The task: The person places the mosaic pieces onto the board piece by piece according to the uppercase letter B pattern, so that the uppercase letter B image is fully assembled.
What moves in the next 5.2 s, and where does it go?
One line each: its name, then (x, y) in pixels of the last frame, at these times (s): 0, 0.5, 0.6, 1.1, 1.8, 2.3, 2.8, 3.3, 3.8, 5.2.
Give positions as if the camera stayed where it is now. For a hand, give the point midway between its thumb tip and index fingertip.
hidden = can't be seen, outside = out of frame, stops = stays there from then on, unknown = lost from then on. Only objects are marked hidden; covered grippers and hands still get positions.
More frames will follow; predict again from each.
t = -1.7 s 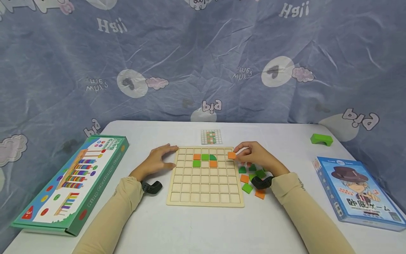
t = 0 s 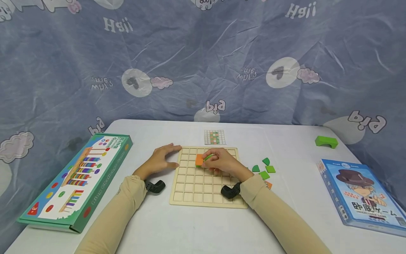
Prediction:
orange square tile: (199, 162) (199, 168) (199, 169) stops
light green square tile: (256, 179) (256, 179) (256, 179) (256, 179) (256, 179) (256, 179) (256, 179) (256, 179) (257, 179) (237, 164)
right hand: (207, 163) (207, 168) (207, 169) (207, 172) (207, 170) (219, 164) (242, 168) (259, 175) (262, 180) (243, 165)

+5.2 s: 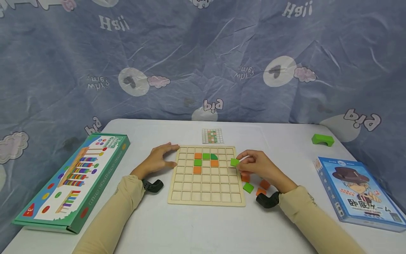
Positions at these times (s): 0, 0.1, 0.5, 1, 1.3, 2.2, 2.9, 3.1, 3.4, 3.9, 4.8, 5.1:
light green square tile: (235, 163) (232, 161) (221, 159) (210, 158) (209, 163) (206, 170) stops
dark green quarter-circle tile: (243, 169) (243, 169) (243, 169) (243, 169) (243, 169) (243, 169) (243, 169) (243, 169) (243, 169) (243, 169) (244, 161) (243, 156)
right hand: (241, 164) (238, 162) (228, 159) (217, 159) (215, 163) (212, 171) (219, 160) (226, 156) (239, 156) (249, 169) (248, 160) (245, 156)

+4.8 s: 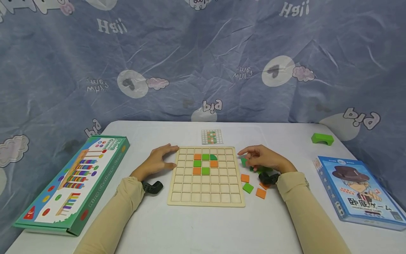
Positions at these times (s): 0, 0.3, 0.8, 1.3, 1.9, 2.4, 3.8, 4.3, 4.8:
dark green quarter-circle tile: (243, 161) (243, 156) (234, 160) (221, 155) (215, 162) (213, 171) stops
right hand: (247, 160) (245, 156) (239, 158) (228, 154) (222, 162) (220, 170) (232, 169) (251, 183) (254, 187)

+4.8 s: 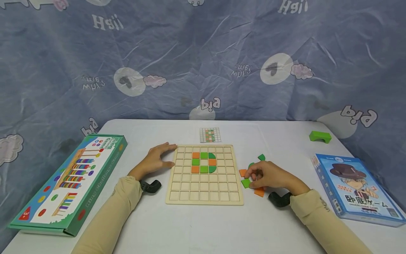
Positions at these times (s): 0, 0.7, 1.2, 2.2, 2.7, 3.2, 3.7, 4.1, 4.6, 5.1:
light green square tile: (246, 183) (244, 176) (230, 170) (199, 172) (195, 177) stops
right hand: (253, 185) (251, 177) (238, 173) (206, 173) (202, 178) (201, 179) (203, 177) (214, 168) (233, 161) (248, 163)

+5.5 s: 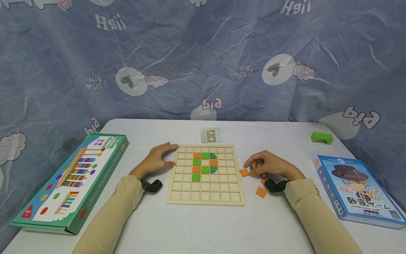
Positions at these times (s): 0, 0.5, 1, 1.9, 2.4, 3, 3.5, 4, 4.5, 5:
orange square tile: (244, 172) (244, 173) (244, 169) (229, 162) (215, 167) (207, 173) (205, 177) stops
right hand: (252, 172) (253, 175) (252, 169) (237, 163) (222, 168) (215, 175) (213, 179) (213, 179) (215, 174) (239, 160)

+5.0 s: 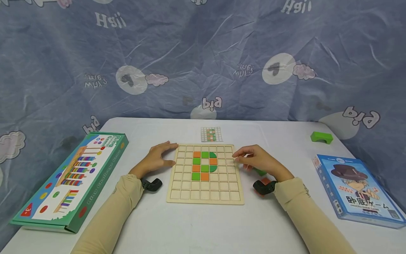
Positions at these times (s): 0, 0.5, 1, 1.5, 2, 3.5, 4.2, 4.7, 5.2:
dark green quarter-circle tile: (253, 166) (253, 166) (253, 168) (254, 166) (250, 159) (223, 169) (214, 175) stops
right hand: (239, 159) (255, 165) (258, 168) (259, 167) (254, 160) (228, 169) (218, 175) stops

